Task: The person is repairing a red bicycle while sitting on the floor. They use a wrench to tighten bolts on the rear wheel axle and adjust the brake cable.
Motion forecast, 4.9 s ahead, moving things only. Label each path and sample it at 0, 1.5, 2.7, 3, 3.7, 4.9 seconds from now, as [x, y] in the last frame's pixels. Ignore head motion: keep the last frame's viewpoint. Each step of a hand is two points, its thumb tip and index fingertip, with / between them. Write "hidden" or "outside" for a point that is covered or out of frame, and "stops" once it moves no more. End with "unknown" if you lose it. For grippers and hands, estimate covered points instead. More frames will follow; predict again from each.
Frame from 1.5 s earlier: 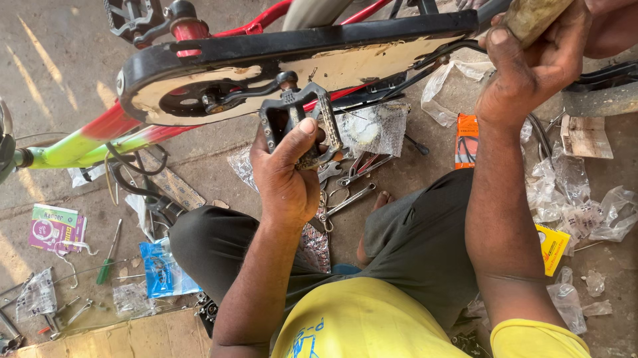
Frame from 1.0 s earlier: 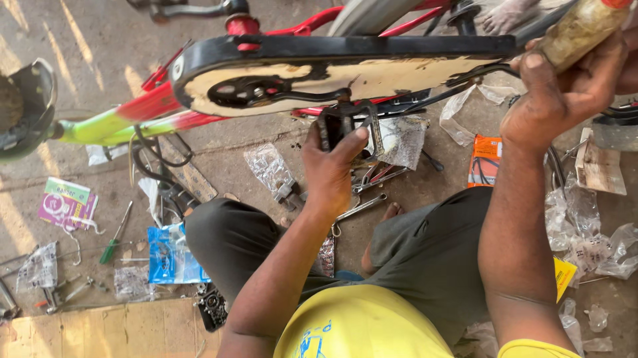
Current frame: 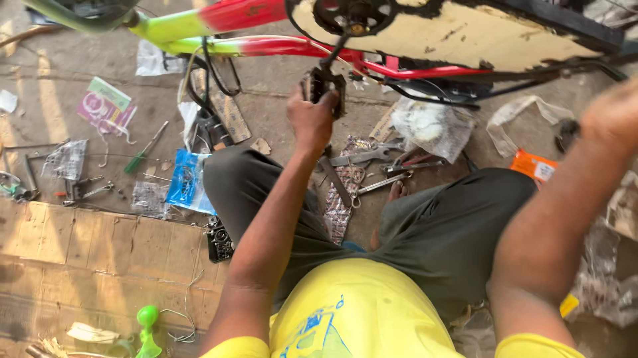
red and green bicycle: [349, 15] [329, 12] [351, 32] [372, 61] [372, 109] [315, 39]
left hand: [333, 93]/[322, 90] [328, 96]/[324, 94] [220, 16]/[234, 5] [230, 38]/[254, 40] [232, 51]/[259, 59] outside
right hand: [608, 59]/outside [481, 208]/[489, 212] [536, 90]/[534, 89] [467, 33]/[487, 34] [469, 76]/[449, 69] outside

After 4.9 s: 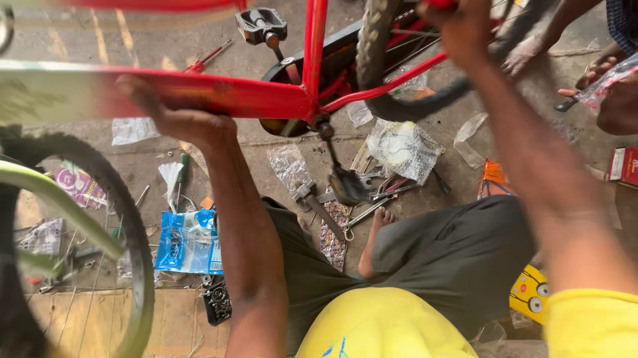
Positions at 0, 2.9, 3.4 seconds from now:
red and green bicycle: [311, 104] [286, 87] [295, 85]
left hand: [126, 94]/[125, 71] [355, 44]/[336, 51] [358, 32]/[330, 28]
right hand: [425, 13]/outside [374, 202]/[372, 198] [431, 127]/[445, 113]

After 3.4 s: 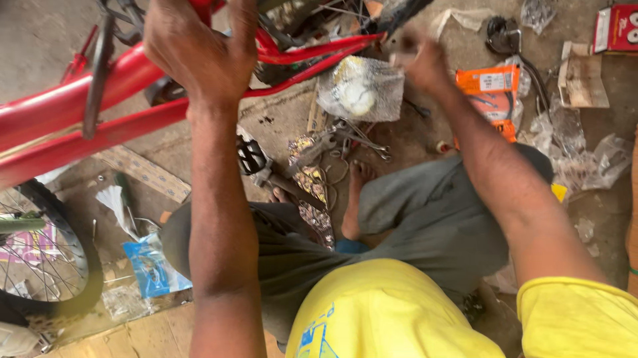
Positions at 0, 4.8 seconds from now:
red and green bicycle: [181, 89] [245, 71]
small oil bottle with red cap: [445, 147] [428, 27]
right hand: [390, 73]/[402, 51] [406, 35]/[437, 15]

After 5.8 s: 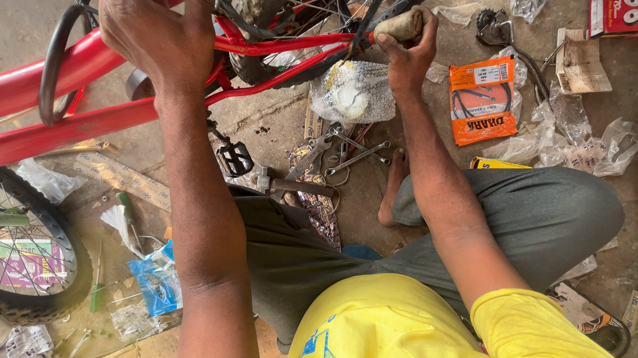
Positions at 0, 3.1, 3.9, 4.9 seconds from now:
small oil bottle with red cap: [399, 27] [442, 133] stops
silver ring wrench: [357, 158] [350, 98] [320, 79] [317, 79]
bubble wrap bag: [352, 92] [352, 92] [352, 92] [338, 109]
left hand: outside/[165, 5] outside outside outside/[143, 16]
right hand: [379, 36]/[412, 11] [363, 79]/[349, 79] [350, 69]/[321, 78] [324, 135]/[334, 134]

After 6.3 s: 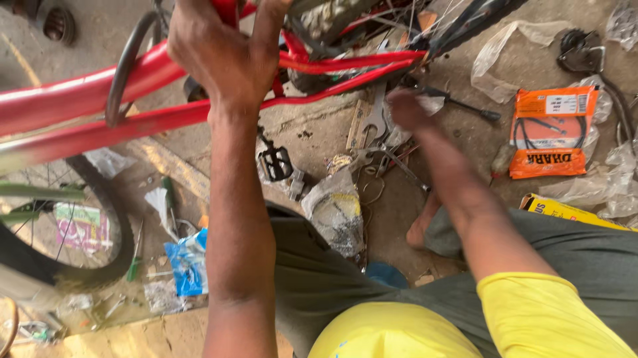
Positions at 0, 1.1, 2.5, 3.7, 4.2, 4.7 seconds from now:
silver ring wrench: [407, 84] [466, 64] [424, 78] [479, 38] [414, 84] [420, 83]
right hand: [388, 106]/[383, 97] [461, 86]/[455, 66] [432, 58]/[426, 59] [449, 57]/[453, 46] [407, 85]/[403, 84] [424, 72]/[421, 69]

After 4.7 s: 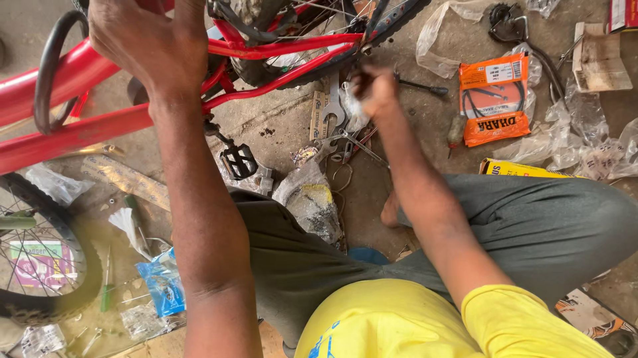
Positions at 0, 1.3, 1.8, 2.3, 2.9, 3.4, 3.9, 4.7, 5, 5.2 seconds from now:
red and green bicycle: [206, 94] [203, 92] [207, 91] [204, 92] [207, 87] [207, 81] [208, 88] stops
silver ring wrench: [363, 72] [381, 64] [394, 47] [369, 61] [371, 61] [353, 70] [357, 74] [345, 75] [358, 62] [374, 69]
right hand: [368, 61]/[365, 58] [393, 53]/[383, 62] [388, 60]/[382, 63] [360, 79]/[358, 78] [360, 73]/[366, 58] [359, 85]/[356, 86] [356, 75]/[353, 73] [351, 66]/[349, 61] [355, 70]/[358, 50] [373, 59]/[364, 54]

